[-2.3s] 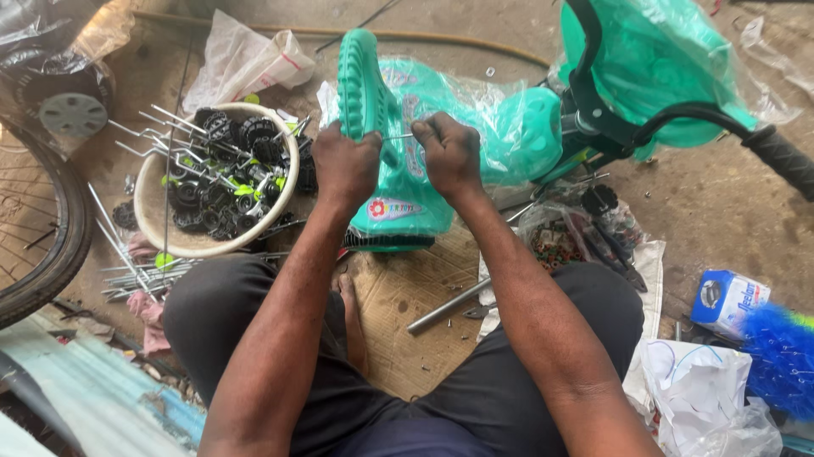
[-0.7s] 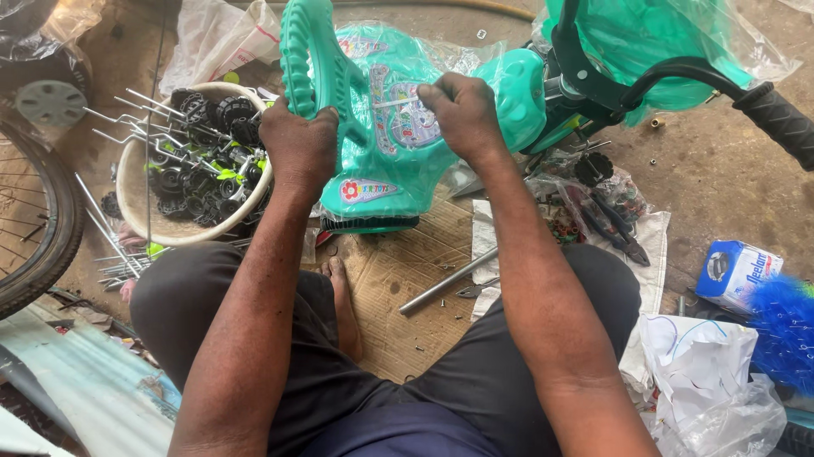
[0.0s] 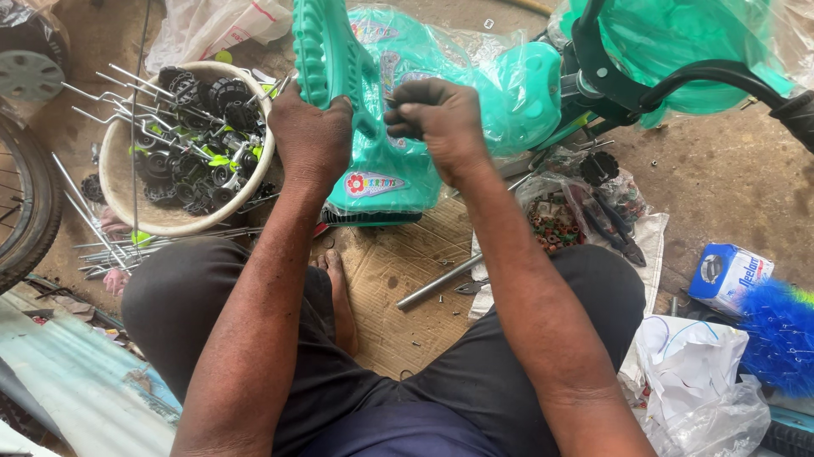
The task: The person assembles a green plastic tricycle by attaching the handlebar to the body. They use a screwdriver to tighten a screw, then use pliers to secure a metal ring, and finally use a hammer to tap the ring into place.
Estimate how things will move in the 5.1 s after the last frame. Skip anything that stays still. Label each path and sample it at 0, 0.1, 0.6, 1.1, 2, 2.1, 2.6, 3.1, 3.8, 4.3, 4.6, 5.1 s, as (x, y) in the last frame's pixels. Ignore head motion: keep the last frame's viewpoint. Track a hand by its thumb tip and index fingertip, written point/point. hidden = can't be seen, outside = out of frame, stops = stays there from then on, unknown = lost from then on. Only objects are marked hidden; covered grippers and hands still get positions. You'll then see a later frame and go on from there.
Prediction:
long metal screw: (388, 100) (375, 103) (364, 107) (363, 108) hidden hidden hidden (361, 105) hidden hidden hidden hidden
left hand: (341, 98)/(332, 87) (341, 97)/(330, 89) (342, 100)/(332, 96) (342, 101)/(333, 96) (341, 99)/(332, 96) (341, 99)/(331, 95) (341, 96)/(333, 97) (342, 97)/(335, 97) (343, 96)/(333, 100) (345, 97)/(337, 100) (350, 93)/(338, 95) (354, 67)/(347, 94)
right hand: (402, 104)/(397, 91) (385, 104)/(384, 94) (375, 98)/(376, 96) (371, 100)/(374, 98) (357, 100)/(359, 97) (361, 108)/(360, 102) (363, 101)/(366, 105) (369, 109)/(362, 98) (369, 90)/(365, 118) (361, 101)/(367, 111) (376, 82)/(370, 118) (371, 81)/(371, 51)

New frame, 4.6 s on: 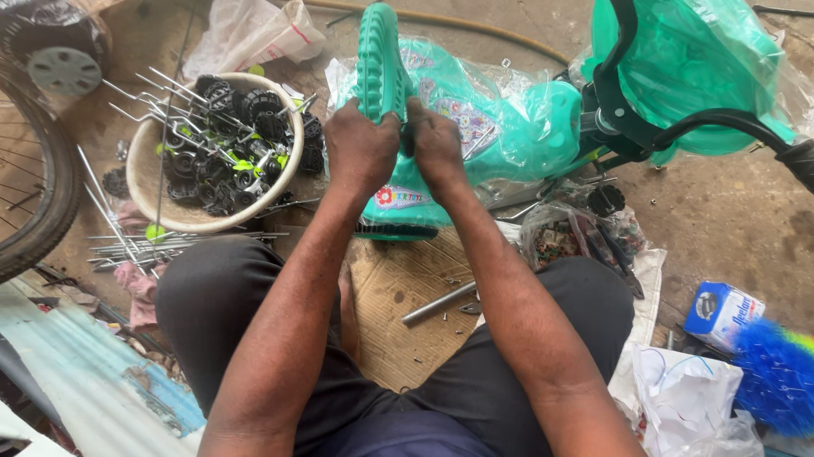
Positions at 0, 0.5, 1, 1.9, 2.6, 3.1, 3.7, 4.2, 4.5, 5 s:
green plastic tricycle backrest: (380, 70) (379, 67) (377, 67) (379, 67) (376, 93) (382, 84) (390, 103) stops
left hand: (392, 108)/(379, 109) (401, 86)/(388, 109) (400, 88)/(388, 109) (402, 96)/(392, 113) (402, 93)/(386, 114) (398, 91)/(387, 112) (352, 84)/(384, 130) (390, 114)/(394, 112) (388, 114)/(395, 120) (383, 126)/(387, 132)
right hand: (413, 101)/(403, 133) (410, 99)/(412, 72) (407, 103)/(408, 83) (413, 99)/(404, 113) (400, 96)/(399, 69) (406, 103)/(408, 71) (412, 96)/(415, 73) (424, 103)/(420, 68) (415, 102)/(414, 77) (417, 120)/(414, 100)

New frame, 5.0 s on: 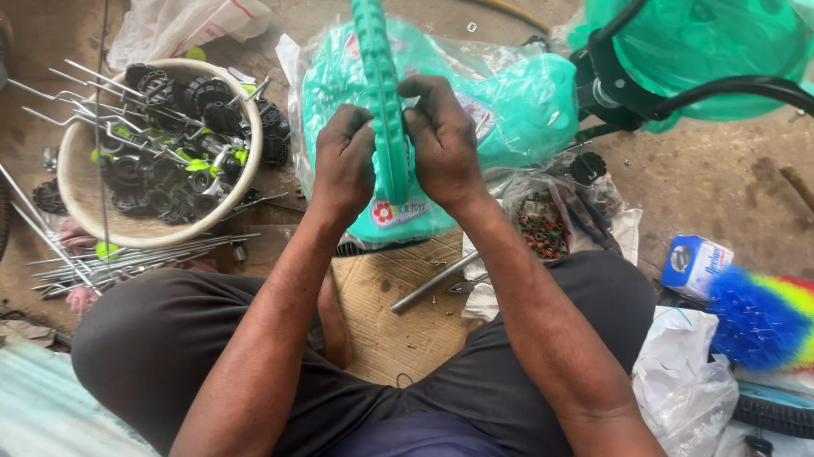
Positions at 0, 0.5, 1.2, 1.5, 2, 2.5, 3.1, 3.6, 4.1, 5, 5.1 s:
green plastic tricycle backrest: (382, 95) (389, 124) (395, 120) (382, 119) (386, 120) (389, 114) (389, 117) (375, 122) (375, 122) (394, 117) (396, 116)
left hand: (375, 125)/(379, 131) (391, 163)/(389, 164) (394, 158)/(396, 159) (379, 160)/(382, 143) (388, 183)/(408, 157) (392, 156)/(391, 157) (392, 154)/(391, 158) (344, 119)/(347, 133) (420, 134)/(420, 130) (385, 151)/(388, 142) (389, 151)/(393, 143)
right hand: (411, 118)/(407, 97) (428, 163)/(422, 154) (429, 160)/(427, 153) (417, 147)/(415, 149) (414, 151)/(415, 158) (424, 145)/(421, 142) (422, 144)/(420, 151) (493, 106)/(482, 108) (463, 105)/(430, 95) (422, 164)/(412, 146) (424, 158)/(417, 144)

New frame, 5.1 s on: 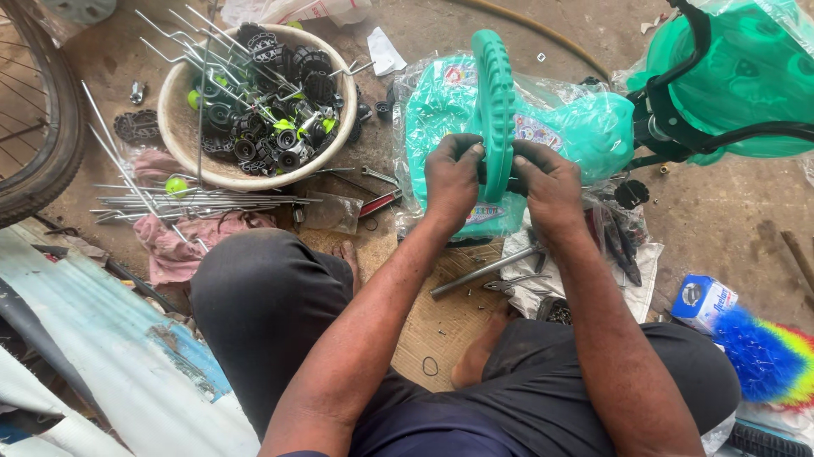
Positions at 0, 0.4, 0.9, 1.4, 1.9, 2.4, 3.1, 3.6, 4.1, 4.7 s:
left hand: (479, 147)/(481, 140) (484, 147)/(487, 143) (470, 146)/(478, 140) (476, 146)/(482, 146) (476, 148)/(480, 146) (477, 145)/(479, 151) (478, 136)/(483, 154) (481, 145)/(483, 155) (481, 144)/(479, 150) (474, 140)/(479, 159)

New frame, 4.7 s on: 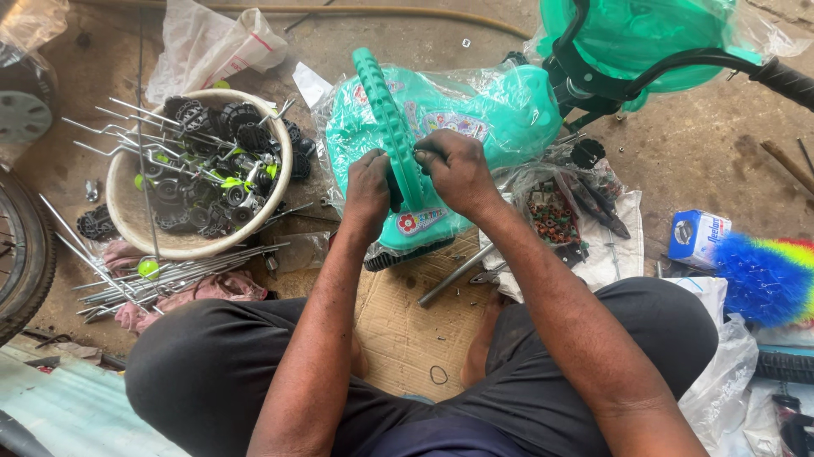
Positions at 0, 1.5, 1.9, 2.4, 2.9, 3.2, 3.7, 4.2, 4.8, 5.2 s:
left hand: (387, 152)/(398, 167) (383, 157)/(391, 163) (386, 156)/(396, 162) (391, 160)/(396, 158) (387, 158)/(397, 162) (389, 157)/(401, 162) (389, 159)/(402, 164) (394, 160)/(399, 160) (396, 158)/(395, 153) (397, 156)/(388, 146)

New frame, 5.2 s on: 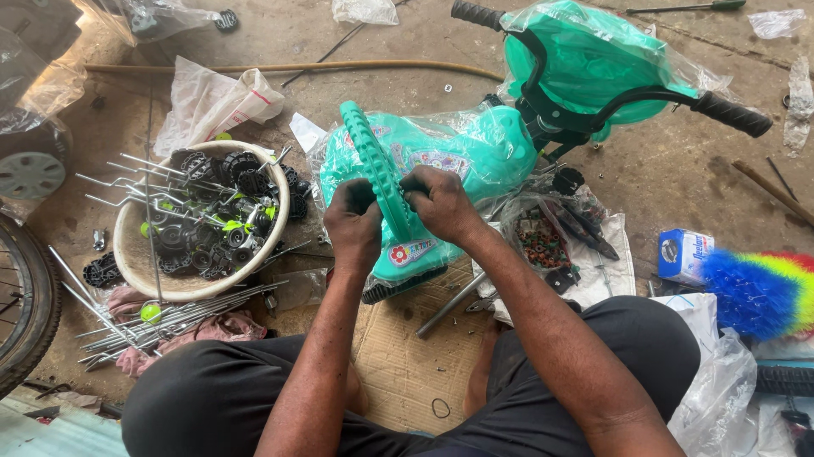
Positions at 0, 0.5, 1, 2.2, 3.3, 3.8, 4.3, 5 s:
left hand: (383, 196)/(373, 186) (379, 199)/(377, 205) (377, 197)/(376, 196) (368, 202)/(366, 204) (378, 189)/(382, 195) stops
right hand: (410, 193)/(405, 188) (412, 191)/(409, 184) (553, 206)/(543, 207) (544, 221)/(551, 206) (546, 132)/(570, 108) (547, 132)/(567, 111) (534, 114)/(547, 108) (525, 121)/(536, 103)

